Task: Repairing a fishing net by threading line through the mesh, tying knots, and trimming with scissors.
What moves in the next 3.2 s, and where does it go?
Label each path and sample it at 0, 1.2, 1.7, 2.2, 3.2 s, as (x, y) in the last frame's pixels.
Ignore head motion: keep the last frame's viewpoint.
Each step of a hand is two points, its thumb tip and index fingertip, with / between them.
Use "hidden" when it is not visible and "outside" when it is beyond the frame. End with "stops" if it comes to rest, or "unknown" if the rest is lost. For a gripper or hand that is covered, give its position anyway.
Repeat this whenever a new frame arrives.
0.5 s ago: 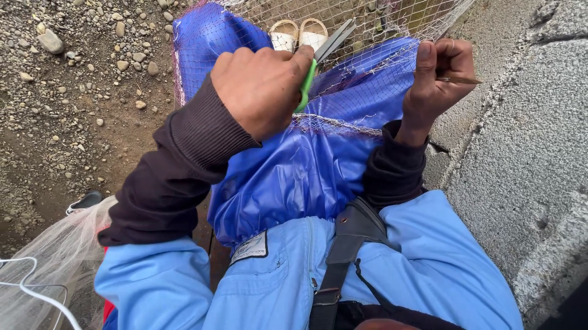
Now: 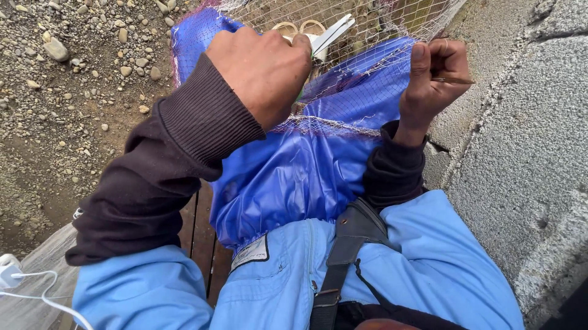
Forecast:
green-handled scissors: (314, 48) (322, 38) (329, 34) (321, 39) (331, 27)
left hand: (281, 67)/(283, 57) (287, 50)/(281, 71) (294, 43)/(286, 66) (292, 48)/(280, 63) (291, 44)/(283, 70)

